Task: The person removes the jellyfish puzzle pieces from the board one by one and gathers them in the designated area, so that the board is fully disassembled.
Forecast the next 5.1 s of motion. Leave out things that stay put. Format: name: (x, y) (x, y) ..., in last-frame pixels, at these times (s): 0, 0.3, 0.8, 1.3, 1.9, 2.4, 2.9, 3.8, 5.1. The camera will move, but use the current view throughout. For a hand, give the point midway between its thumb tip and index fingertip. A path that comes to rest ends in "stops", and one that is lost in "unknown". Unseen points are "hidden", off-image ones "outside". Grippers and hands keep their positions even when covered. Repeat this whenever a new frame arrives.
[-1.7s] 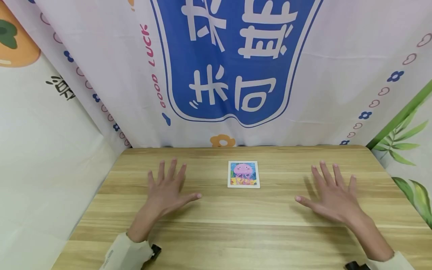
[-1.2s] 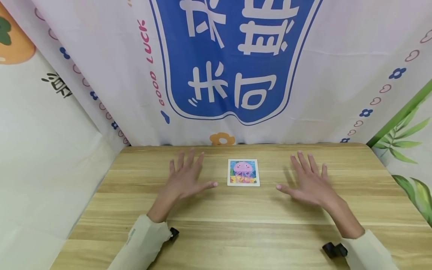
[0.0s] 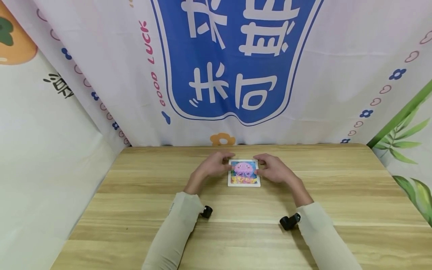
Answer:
jellyfish puzzle board: (244, 173) (244, 174) (245, 184) (245, 197) (246, 202) stops
blue corner puzzle piece with pink tab: (236, 165) (236, 167) (236, 175) (236, 187) (236, 193) stops
pink jellyfish face puzzle piece: (244, 166) (244, 167) (245, 176) (245, 188) (245, 193) stops
blue and pink corner puzzle piece: (252, 165) (253, 167) (254, 176) (255, 187) (255, 193) stops
left hand: (229, 161) (229, 166) (228, 174) (229, 186) (229, 191) (228, 190) (223, 199) (225, 209) (226, 208)
right hand: (248, 164) (248, 167) (248, 176) (248, 188) (248, 194) (248, 193) (238, 189) (230, 188) (229, 190)

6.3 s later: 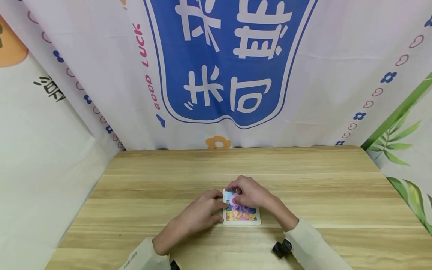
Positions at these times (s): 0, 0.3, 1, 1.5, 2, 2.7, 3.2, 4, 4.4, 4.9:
blue corner puzzle piece with pink tab: (230, 196) (231, 196) (230, 197) (231, 194) (245, 187) (263, 187) stops
right hand: (224, 195) (226, 193) (224, 193) (226, 189) (239, 182) (256, 182) stops

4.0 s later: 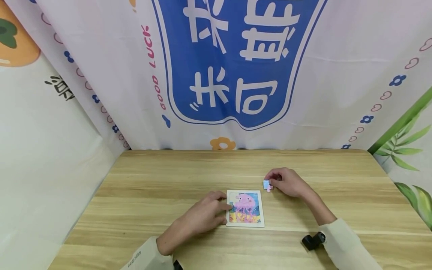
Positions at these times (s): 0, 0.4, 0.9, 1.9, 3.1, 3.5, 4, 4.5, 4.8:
left hand: (224, 213) (224, 214) (224, 214) (231, 212) stops
right hand: (261, 180) (261, 181) (261, 184) (243, 191) (239, 198) (239, 197) (238, 198) (239, 194) (240, 193)

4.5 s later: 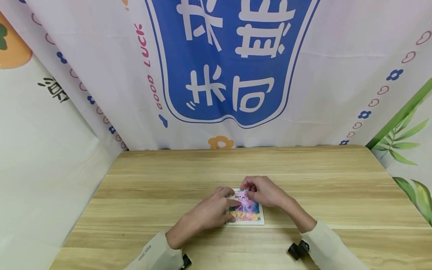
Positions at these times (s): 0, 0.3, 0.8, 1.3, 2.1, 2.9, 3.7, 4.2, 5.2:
pink jellyfish face puzzle piece: (243, 194) (243, 195) (244, 194) (245, 194) (257, 193) (281, 191) (282, 187) stops
right hand: (238, 193) (239, 191) (239, 189) (239, 189) (252, 188) (275, 188) (276, 183) stops

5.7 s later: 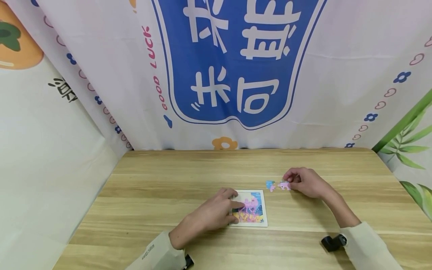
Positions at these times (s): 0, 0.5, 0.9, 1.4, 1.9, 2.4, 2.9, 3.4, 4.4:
right hand: (280, 183) (280, 183) (276, 183) (263, 189) (255, 193) (250, 197) stops

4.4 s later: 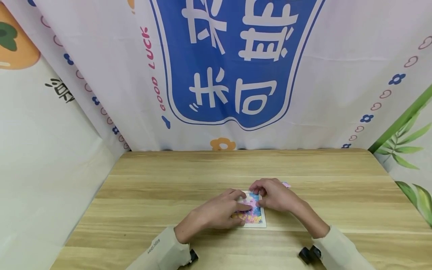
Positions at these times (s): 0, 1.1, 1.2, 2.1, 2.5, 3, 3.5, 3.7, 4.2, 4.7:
blue and pink corner puzzle piece: (254, 197) (255, 198) (255, 198) (254, 197) (254, 198) (257, 196) (264, 195) (271, 194) (288, 192) (300, 194)
right hand: (247, 198) (247, 198) (247, 198) (248, 194) (247, 194) (251, 191) (258, 189) (264, 187) (281, 187) (293, 189)

